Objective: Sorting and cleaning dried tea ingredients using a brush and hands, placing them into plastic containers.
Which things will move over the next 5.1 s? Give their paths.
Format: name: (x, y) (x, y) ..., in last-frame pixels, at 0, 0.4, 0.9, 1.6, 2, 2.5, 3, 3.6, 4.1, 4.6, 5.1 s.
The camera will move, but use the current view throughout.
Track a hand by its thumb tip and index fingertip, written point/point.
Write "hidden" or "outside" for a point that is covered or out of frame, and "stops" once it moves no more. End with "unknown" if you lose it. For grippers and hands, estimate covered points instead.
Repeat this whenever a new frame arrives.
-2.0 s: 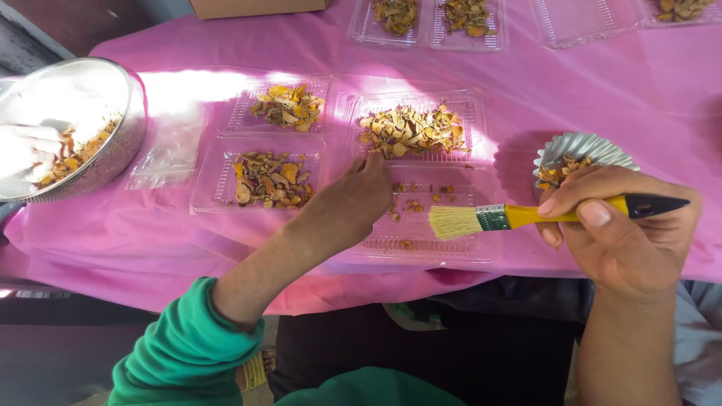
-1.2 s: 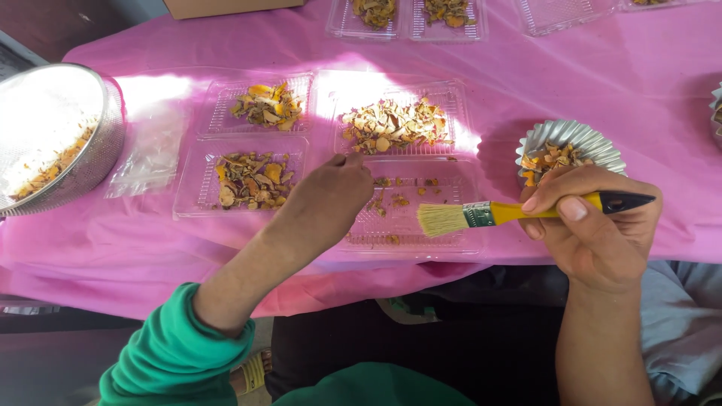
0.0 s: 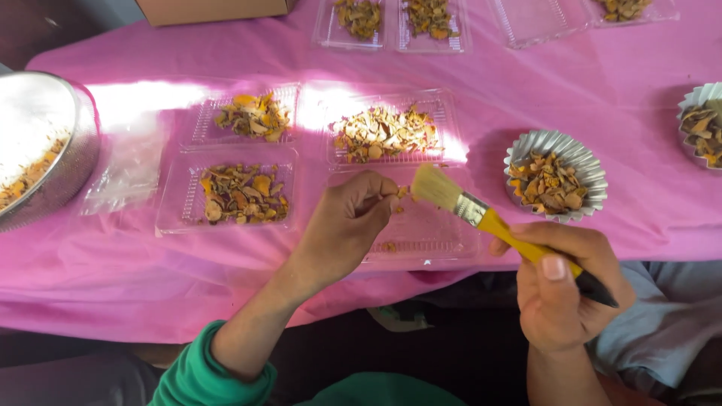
yellow-handled paintbrush: (502, 230) (466, 178) (428, 179) (506, 254) (508, 218) (432, 234) (559, 200) (563, 175) (479, 218) (490, 230) (508, 237)
small tan dried tea piece: (402, 192) (400, 193) (411, 202) (398, 200) (402, 217) (416, 258) hidden hidden hidden hidden hidden
left hand: (392, 201)/(396, 214) (393, 203)/(393, 218) (400, 215)/(416, 209) (387, 211)/(393, 217) (398, 222)/(395, 235) (412, 259)/(402, 275) (340, 243)/(345, 250) (328, 234)/(333, 227) (357, 228)/(384, 226) (386, 210)/(386, 221) (357, 192)/(356, 196)
right hand: (552, 259)/(532, 231) (447, 214)/(448, 197) (410, 200)/(408, 199) (544, 275)/(528, 237) (520, 252)/(505, 238) (419, 271)/(422, 249) (550, 224)/(553, 212) (565, 203)/(545, 190) (481, 235)/(472, 226) (497, 243)/(485, 235) (516, 251)/(506, 243)

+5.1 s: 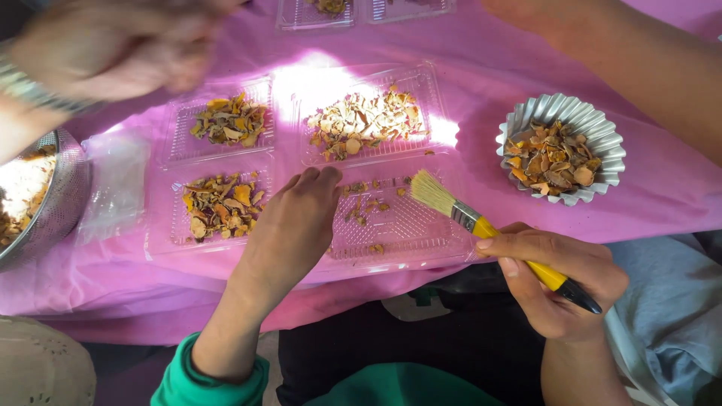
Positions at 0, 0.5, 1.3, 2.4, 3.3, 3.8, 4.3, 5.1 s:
yellow-handled paintbrush: (494, 236) (490, 238) (457, 245) (439, 239) (566, 147) (590, 132) (581, 166) (390, 183)
small brown dried tea piece: hidden hidden (349, 207) (342, 220) hidden hidden hidden hidden
left hand: (333, 194)/(333, 198) (335, 202)/(343, 209) (342, 210)/(353, 220) (340, 231)/(337, 251) (343, 242)/(349, 224) (311, 223)/(341, 210) (336, 194)/(339, 206) (363, 216)/(373, 218)
right hand: (504, 251)/(491, 243) (499, 258)/(489, 243) (477, 273)/(471, 238) (448, 268)/(426, 251) (546, 182)/(537, 178) (561, 152)/(559, 149) (578, 181)/(563, 178) (370, 221)/(361, 196)

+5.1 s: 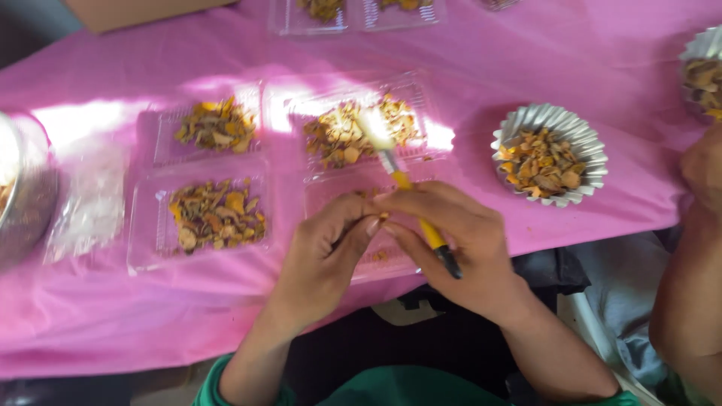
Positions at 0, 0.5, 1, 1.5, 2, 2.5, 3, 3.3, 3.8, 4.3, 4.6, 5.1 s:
yellow-handled paintbrush: (407, 188) (416, 203) (421, 205) (429, 217) (439, 222) (431, 226) (513, 237) (514, 280) (427, 197) (635, 121) (609, 134) (398, 156)
small orange dried tea piece: (381, 215) (390, 211) (390, 223) (404, 234) (411, 238) (402, 246) (380, 222) (376, 215) (384, 221) (576, 147) hidden hidden
left hand: (374, 223)/(383, 224) (362, 209)/(361, 212) (387, 230)/(402, 221) (397, 237)/(408, 239) (398, 240)/(411, 248) (392, 248)/(419, 239) (373, 228)/(393, 210) (368, 222)/(389, 203) (375, 228)/(401, 201) (307, 213)/(311, 186) (319, 231)/(316, 208) (319, 230)/(324, 203)
right hand: (387, 227)/(378, 202) (403, 216)/(399, 211) (397, 236)/(403, 221) (406, 240)/(416, 222) (415, 247)/(424, 225) (409, 257)/(416, 229) (527, 255)/(519, 220) (549, 306)/(511, 269) (400, 242)/(396, 216) (581, 153)/(589, 143) (568, 158)/(575, 155) (428, 198)/(378, 180)

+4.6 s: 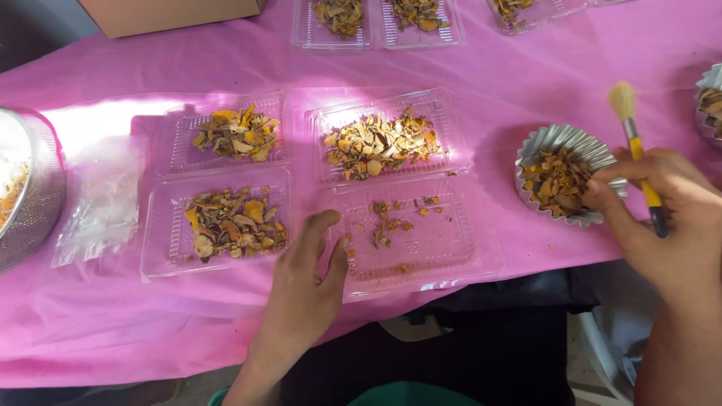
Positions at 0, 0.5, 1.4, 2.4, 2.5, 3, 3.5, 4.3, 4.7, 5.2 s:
yellow-handled paintbrush: (639, 158) (427, 171) (435, 164) (422, 162) (436, 171) (414, 174) (371, 171) (476, 200) (569, 226) (542, 273)
small yellow dried tea piece: hidden hidden hidden hidden hidden hidden hidden (404, 221) (413, 232) (423, 235)
left hand: (346, 244)/(342, 220) (345, 243)/(350, 215) (357, 234)/(361, 221) (355, 238)/(362, 232) (372, 227)/(380, 225) (346, 230)/(346, 215) (347, 233)/(353, 207) (402, 228)/(425, 218) (407, 237)/(423, 237) (420, 235)/(433, 241)
right hand: (596, 180)/(604, 176) (455, 213)/(407, 195) (418, 215)/(420, 214) (394, 212)/(390, 210) (407, 211)/(398, 210) (407, 223)/(383, 222) (398, 222)/(363, 221) (428, 232)/(412, 218) (662, 276)/(584, 214) (627, 304)/(542, 267)

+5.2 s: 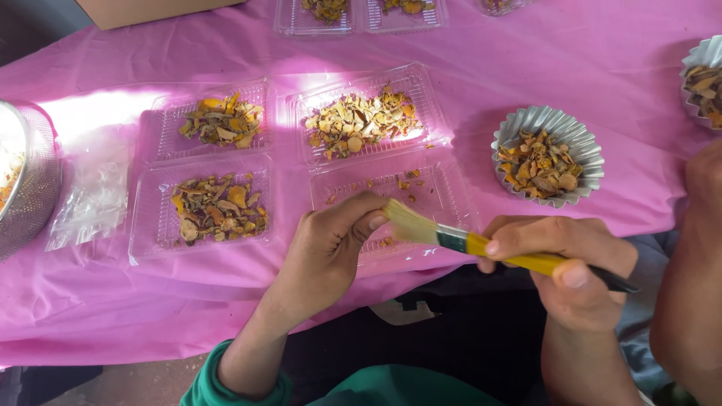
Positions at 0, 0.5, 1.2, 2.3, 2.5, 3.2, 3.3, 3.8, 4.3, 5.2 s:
yellow-handled paintbrush: (496, 248) (434, 195) (429, 200) (413, 198) (424, 203) (450, 149) (430, 147) (429, 145) (454, 156) (458, 195)
small yellow dried tea piece: (386, 213) (405, 219) (396, 224) (384, 219) (393, 230) hidden hidden hidden hidden hidden
small orange dried tea slice: hidden hidden hidden hidden hidden (386, 184) (386, 184) (381, 192) (389, 208) (381, 212)
left hand: (381, 214)/(397, 219) (403, 224)/(424, 240) (387, 228)/(394, 245) (374, 224)/(373, 245) (382, 235)/(392, 244) (323, 235)/(328, 209) (323, 234)/(329, 211) (322, 232)/(334, 226) (391, 210)/(400, 203) (382, 221)/(375, 235)
right hand: (568, 275)/(500, 243) (411, 230)/(409, 211) (426, 222)/(410, 204) (401, 232)/(390, 205) (400, 239)/(398, 215) (424, 187)/(393, 177) (399, 199)/(389, 189) (404, 192)/(399, 193) (406, 205)/(405, 203) (427, 226)/(399, 194)

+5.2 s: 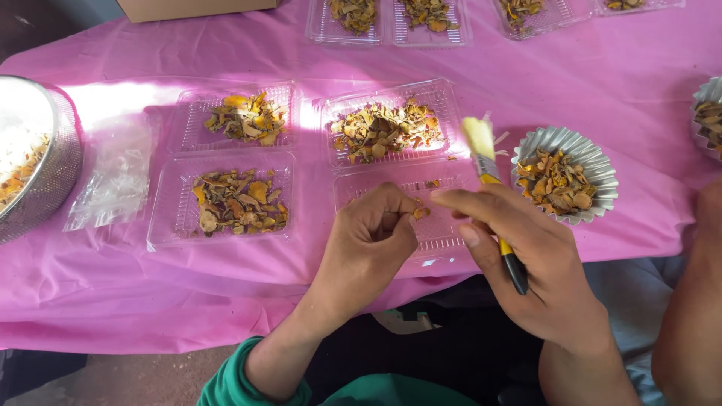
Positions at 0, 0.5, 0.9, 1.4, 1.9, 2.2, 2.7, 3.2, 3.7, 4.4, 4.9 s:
yellow-handled paintbrush: (495, 201) (486, 201) (513, 238) (513, 261) (495, 200) (485, 206) (487, 213) (538, 274) (508, 245) (598, 154) (563, 145)
small orange dried tea slice: (420, 212) (423, 223) (399, 208) (391, 207) (446, 229) (460, 232) (465, 231) (407, 226) (398, 244) hidden hidden
left hand: (411, 223)/(405, 235) (417, 223)/(417, 237) (393, 210)/(394, 227) (386, 209)/(385, 227) (432, 226)/(435, 245) (440, 229)/(455, 250) (448, 241)/(449, 247) (402, 231)/(403, 249) (393, 248)/(391, 264) (354, 228)/(356, 212) (355, 225)/(347, 203)
right hand: (462, 228)/(436, 197) (423, 239)/(424, 212) (553, 290)/(495, 209) (591, 293)/(523, 259) (471, 233)/(469, 213) (461, 237)/(463, 225) (469, 227)/(463, 231) (587, 301)/(562, 263) (529, 257)/(509, 233) (568, 156)/(570, 154) (556, 177)/(516, 156)

